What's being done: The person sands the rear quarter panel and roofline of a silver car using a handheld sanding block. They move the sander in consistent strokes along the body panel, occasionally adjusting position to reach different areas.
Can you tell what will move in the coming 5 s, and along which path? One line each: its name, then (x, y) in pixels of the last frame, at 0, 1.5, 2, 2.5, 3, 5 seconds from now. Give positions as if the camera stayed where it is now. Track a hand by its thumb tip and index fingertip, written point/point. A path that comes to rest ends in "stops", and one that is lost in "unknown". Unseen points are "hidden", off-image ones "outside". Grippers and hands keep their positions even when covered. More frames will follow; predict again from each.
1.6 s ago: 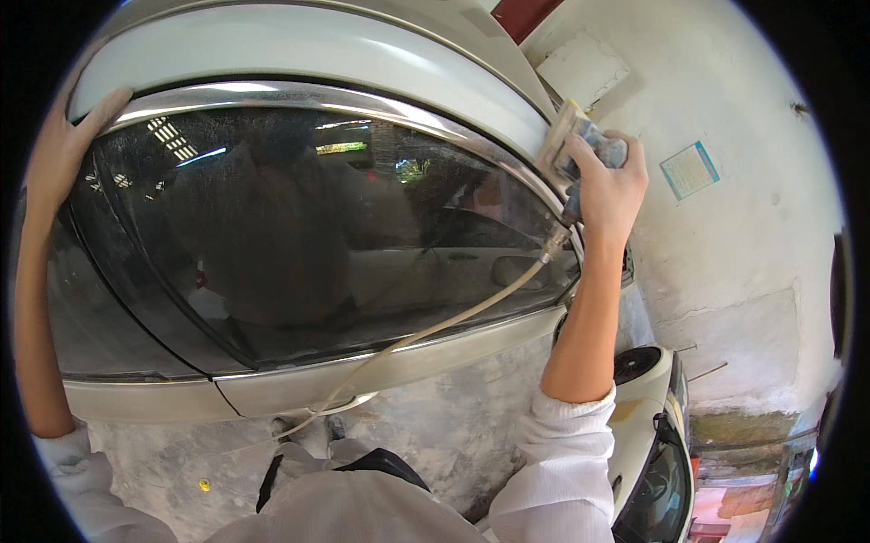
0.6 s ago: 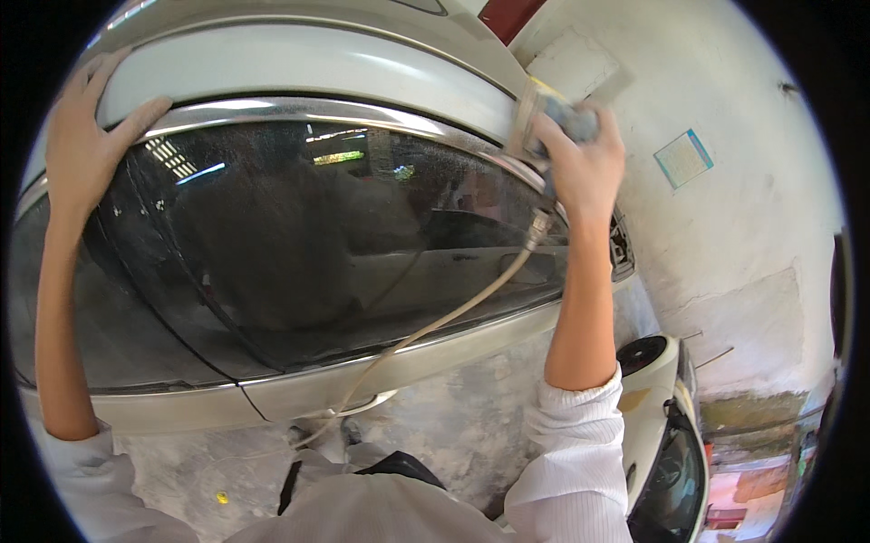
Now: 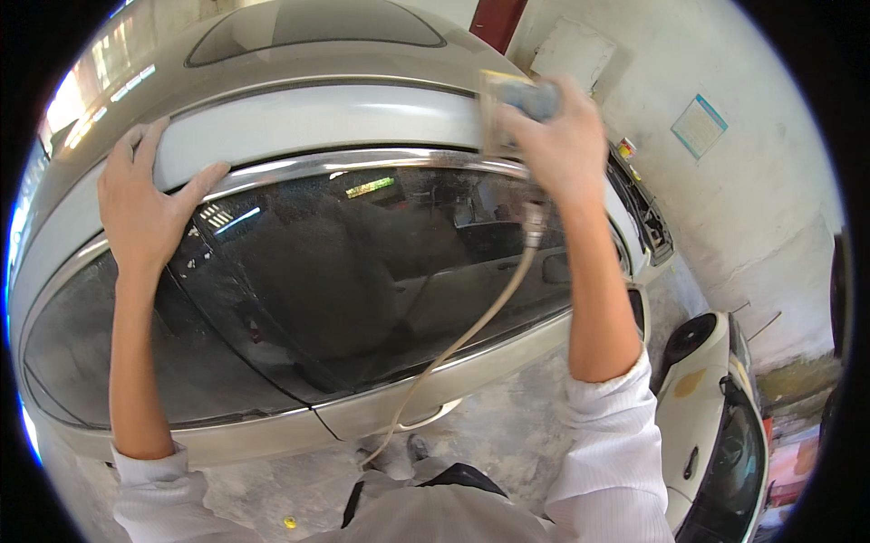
blue-gray pneumatic sander with yellow pad: (517, 109) (540, 118) (468, 82) (549, 124) (569, 137) (300, 73)
beige air hose: (458, 343) (459, 342) (451, 340) (481, 338) (493, 335) (384, 372)
left hand: (206, 167)/(161, 121) (138, 192)/(111, 152) (134, 193)/(108, 156) (142, 172)/(123, 143) (150, 172)/(125, 147) (151, 145)/(142, 124)
right hand: (496, 104)/(536, 80) (536, 126)/(571, 108) (468, 98)/(503, 80) (539, 125)/(571, 117) (554, 132)/(579, 116) (284, 87)/(336, 54)

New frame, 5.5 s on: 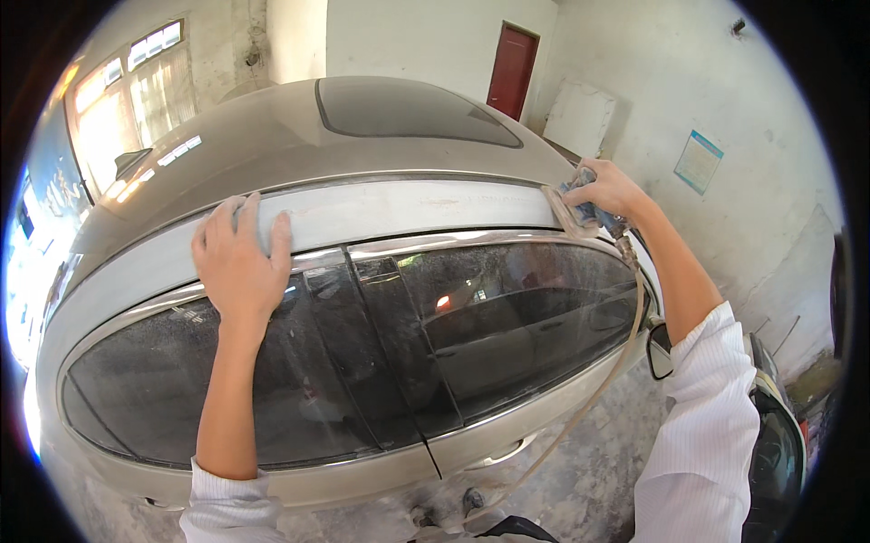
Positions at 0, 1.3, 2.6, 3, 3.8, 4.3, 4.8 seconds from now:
blue-gray pneumatic sander with yellow pad: (580, 201) (331, 199) (629, 189) (595, 194) (550, 186) (551, 184) (539, 185)
beige air hose: (598, 391) (495, 356) (693, 323) (658, 302) (605, 274) stops
left hand: (279, 221)/(252, 197) (485, 472)/(477, 430) (661, 365)/(653, 371) (613, 380)/(604, 380) (517, 331)/(514, 351) (527, 328)/(513, 354) (529, 327)/(514, 355)
right hand: (560, 199)/(565, 181) (312, 209)/(321, 174) (636, 201)/(624, 172) (599, 206)/(592, 175) (564, 198)/(551, 164) stops

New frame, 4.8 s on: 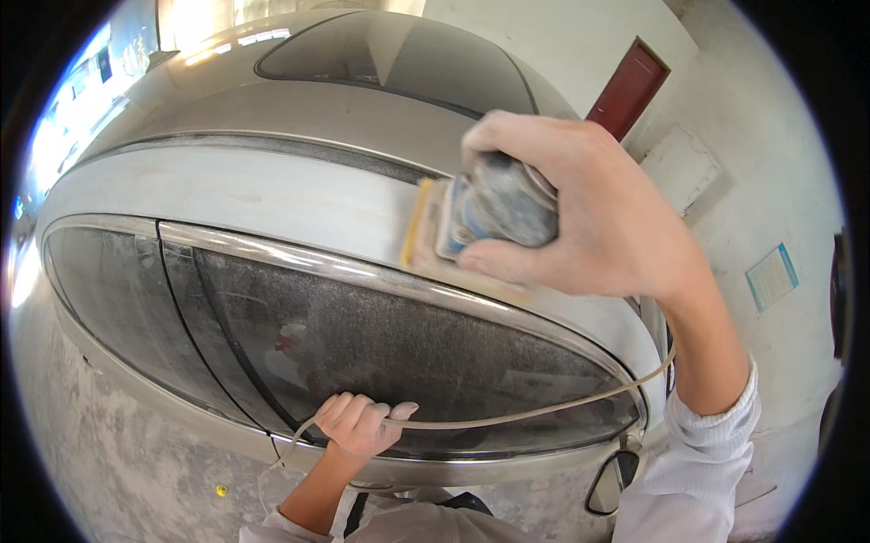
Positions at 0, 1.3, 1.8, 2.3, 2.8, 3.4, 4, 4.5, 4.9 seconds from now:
blue-gray pneumatic sander with yellow pad: (480, 216) (265, 142) (464, 215) (321, 162) (469, 222) (208, 153) (384, 196) (229, 165) (348, 185)
beige air hose: (527, 414) (466, 432) (494, 430) (482, 432) (501, 427) (325, 412) (379, 408) (351, 409) (395, 415)
left hand: (414, 399)/(376, 419) (425, 408)/(385, 429) (428, 408)/(385, 432) (425, 407)/(385, 428) (422, 404)/(386, 428) (323, 402)/(290, 422) (317, 390)/(287, 412) stops
right hand: (517, 259)/(513, 181) (256, 168)/(293, 111) (464, 255)/(463, 164) (329, 195)/(350, 127) (480, 260)/(481, 173) (208, 177)/(216, 112) (381, 235)/(384, 142) (236, 195)/(258, 128) (347, 224)/(358, 143)

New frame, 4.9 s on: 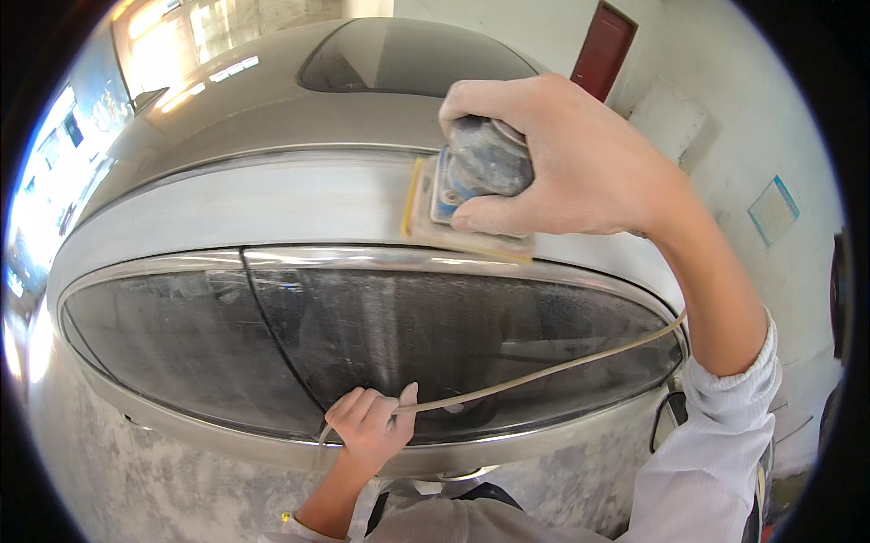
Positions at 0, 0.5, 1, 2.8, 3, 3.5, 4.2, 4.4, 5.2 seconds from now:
blue-gray pneumatic sander with yellow pad: (472, 178) (639, 251) (621, 243) (673, 279) (645, 260) (660, 267) (634, 240) (679, 274) (661, 265)
beige air hose: (523, 379) (609, 375) (617, 374) (646, 365) (647, 362) (650, 361) (645, 365) (652, 363) (652, 360)
left hand: (415, 387)/(387, 419) (493, 401)/(468, 427) (515, 401)/(494, 420) (563, 372)/(535, 384) (561, 373)/(532, 384) (561, 370)/(535, 384) (564, 372)/(536, 387) (566, 376)/(535, 388) (576, 377)/(542, 391)
right hand: (478, 211)/(472, 141) (642, 272)/(646, 222) (624, 270)/(628, 215) (674, 300)/(683, 259) (652, 281)/(658, 236) (659, 287)/(663, 240) (648, 267)/(648, 223) (670, 287)/(675, 245) (658, 286)/(664, 238)

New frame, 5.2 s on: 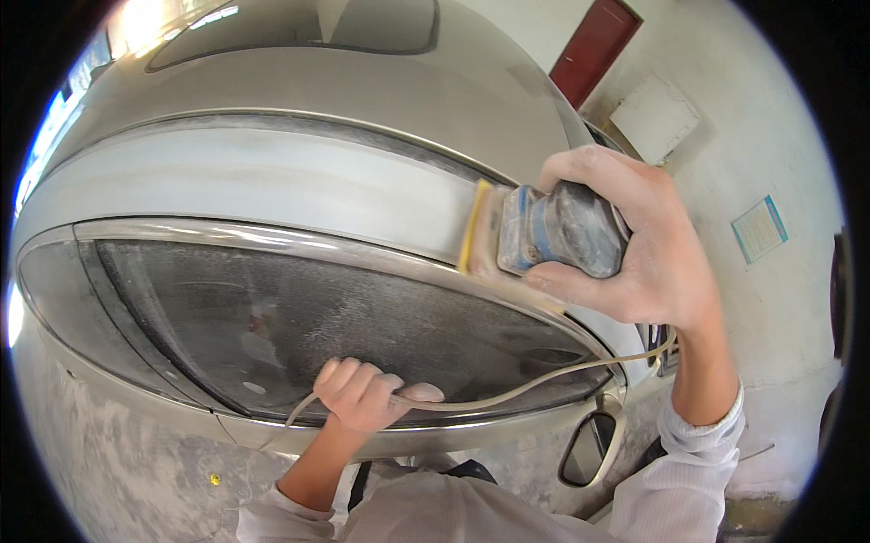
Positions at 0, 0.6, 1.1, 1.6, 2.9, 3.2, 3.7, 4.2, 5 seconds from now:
blue-gray pneumatic sander with yellow pad: (552, 235) (409, 156) (423, 170) (502, 218) (561, 250) (625, 296) (635, 308) (639, 313) (613, 283)
beige air hose: (533, 383) (519, 390) (519, 390) (522, 388) (532, 382) (539, 381) (537, 383) (540, 389) (549, 390)
left hand: (439, 379)/(386, 389) (421, 372)/(385, 391) (441, 386)/(386, 392) (434, 373)/(388, 393) (414, 376)/(376, 385) (409, 378)/(374, 387) (413, 379)/(371, 385) (404, 376)/(369, 383) (390, 376)/(358, 374)
right hand: (547, 270)/(557, 189) (423, 203)/(425, 112) (442, 211)/(440, 125) (493, 252)/(494, 161) (578, 293)/(593, 228) (608, 325)/(627, 266) (620, 331)/(641, 280) (624, 330)/(641, 282) (614, 320)/(631, 272)

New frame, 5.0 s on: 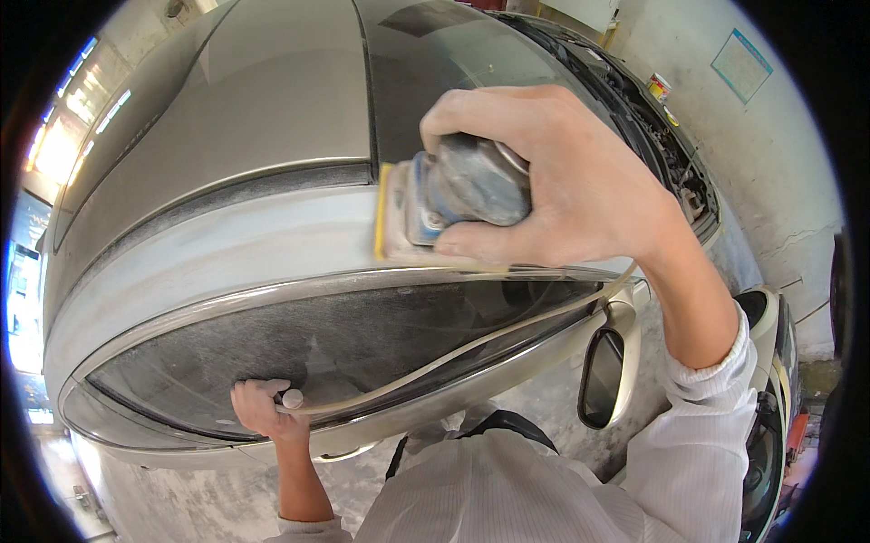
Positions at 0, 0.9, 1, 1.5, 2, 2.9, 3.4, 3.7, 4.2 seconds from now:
blue-gray pneumatic sander with yellow pad: (454, 194) (560, 223) (499, 204) (593, 231) (589, 225) (443, 233) (499, 227) (311, 203) (432, 189)
beige air hose: (446, 358) (456, 365) (458, 351) (475, 366) (455, 355) (416, 389) (407, 396) (410, 394) (429, 394)
left hand: (293, 384)/(283, 385) (286, 388)/(277, 387) (286, 385)/(276, 388) (284, 388)/(276, 390) (288, 381)/(278, 391) (300, 374)/(290, 380) (308, 382)/(296, 380) (308, 370)/(297, 377) (298, 368)/(296, 376)
right hand: (490, 242)/(476, 163) (561, 252)/(557, 183) (516, 242)/(504, 164) (591, 261)/(589, 197) (586, 253)/(584, 191) (470, 259)/(426, 206) (503, 244)/(476, 166) (342, 230)/(285, 152) (447, 214)/(424, 131)

